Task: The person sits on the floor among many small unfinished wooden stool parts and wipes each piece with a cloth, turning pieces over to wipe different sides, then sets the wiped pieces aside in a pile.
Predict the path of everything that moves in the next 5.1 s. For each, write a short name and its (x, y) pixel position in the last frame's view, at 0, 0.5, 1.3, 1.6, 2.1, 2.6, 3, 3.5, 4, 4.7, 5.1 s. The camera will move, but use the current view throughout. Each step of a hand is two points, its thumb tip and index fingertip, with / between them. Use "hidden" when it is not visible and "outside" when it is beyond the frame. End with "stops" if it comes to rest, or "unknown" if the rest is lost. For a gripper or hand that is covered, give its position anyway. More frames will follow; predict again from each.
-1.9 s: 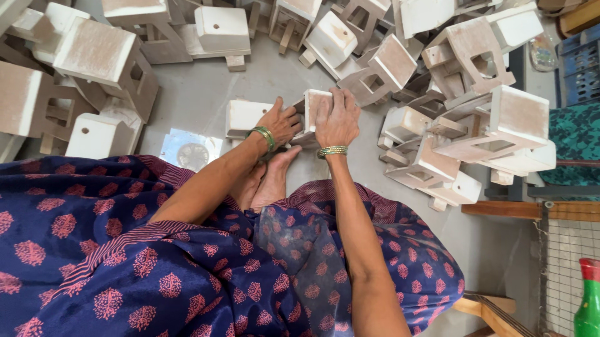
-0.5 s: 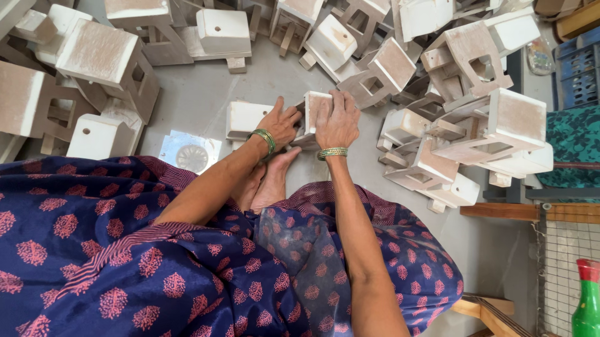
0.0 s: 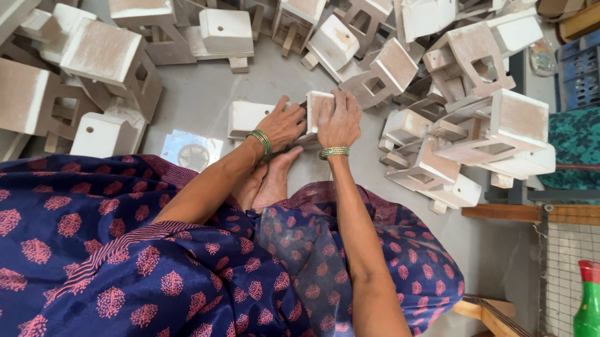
dusty white wiping cloth: hidden hidden (299, 123) (299, 123) (299, 123) (298, 123) (297, 123) (297, 123) (296, 122) (291, 127) (328, 54)
left hand: (294, 133)/(298, 125) (284, 140)/(282, 135) (288, 139)/(287, 131) (286, 141)/(290, 130) (282, 146)/(288, 128) (279, 140)/(279, 131) (287, 136)/(286, 126) (282, 139)/(280, 134) (285, 135)/(282, 122) (283, 135)/(281, 129) (327, 63)/(322, 39)
right hand: (326, 101)/(333, 92) (326, 101)/(333, 91) (327, 101)/(334, 91) (325, 102)/(333, 91) (326, 101)/(333, 91) (326, 102)/(332, 91) (326, 101)/(332, 90) (325, 101)/(332, 91) (325, 101)/(332, 90) (326, 102)/(328, 93) (347, 93)/(339, 87)

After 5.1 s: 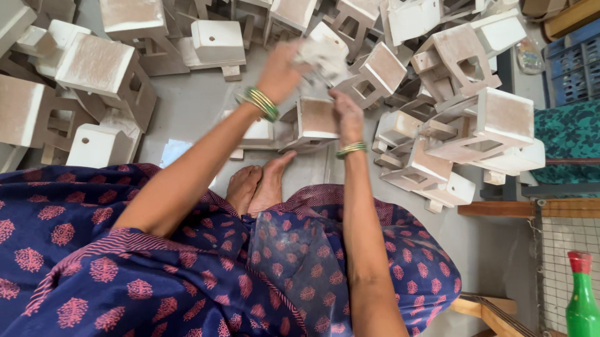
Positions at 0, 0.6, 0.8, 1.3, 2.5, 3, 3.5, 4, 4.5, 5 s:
white wooden toy truck: (286, 128) (281, 126) (282, 128) (284, 127) (318, 129) (320, 132) (324, 135) (328, 144) (329, 140) (337, 137)
dusty white wiping cloth: (321, 60) (311, 109) (324, 102) (339, 105) (283, 99) (272, 116) (276, 119) (276, 133) (284, 125) (285, 123)
left hand: (320, 68)/(314, 45) (308, 145)/(301, 78) (307, 153)/(302, 79) (308, 145)/(302, 79) (281, 140)/(266, 103) (282, 129)/(270, 104) (265, 141)/(262, 113) (278, 141)/(269, 112) (285, 143)/(274, 116) (298, 144)/(281, 112)
right hand: (342, 97)/(333, 92) (304, 117)/(308, 93) (319, 102)/(330, 86) (328, 107)/(336, 91) (281, 109)/(287, 90) (257, 124)/(268, 101) (262, 109)/(270, 108) (270, 114)/(279, 112) (274, 117)/(282, 106) (287, 117)/(288, 107)

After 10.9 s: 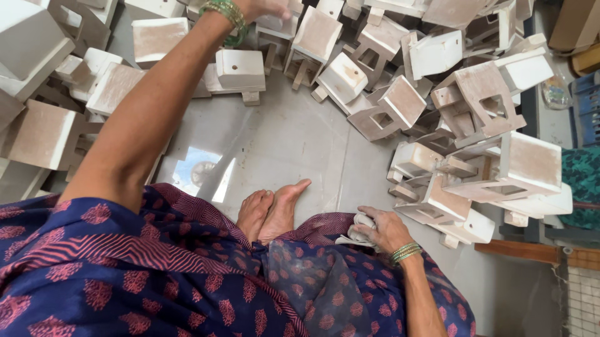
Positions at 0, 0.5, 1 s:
white wooden toy truck: (279, 21) (264, 25) (250, 28)

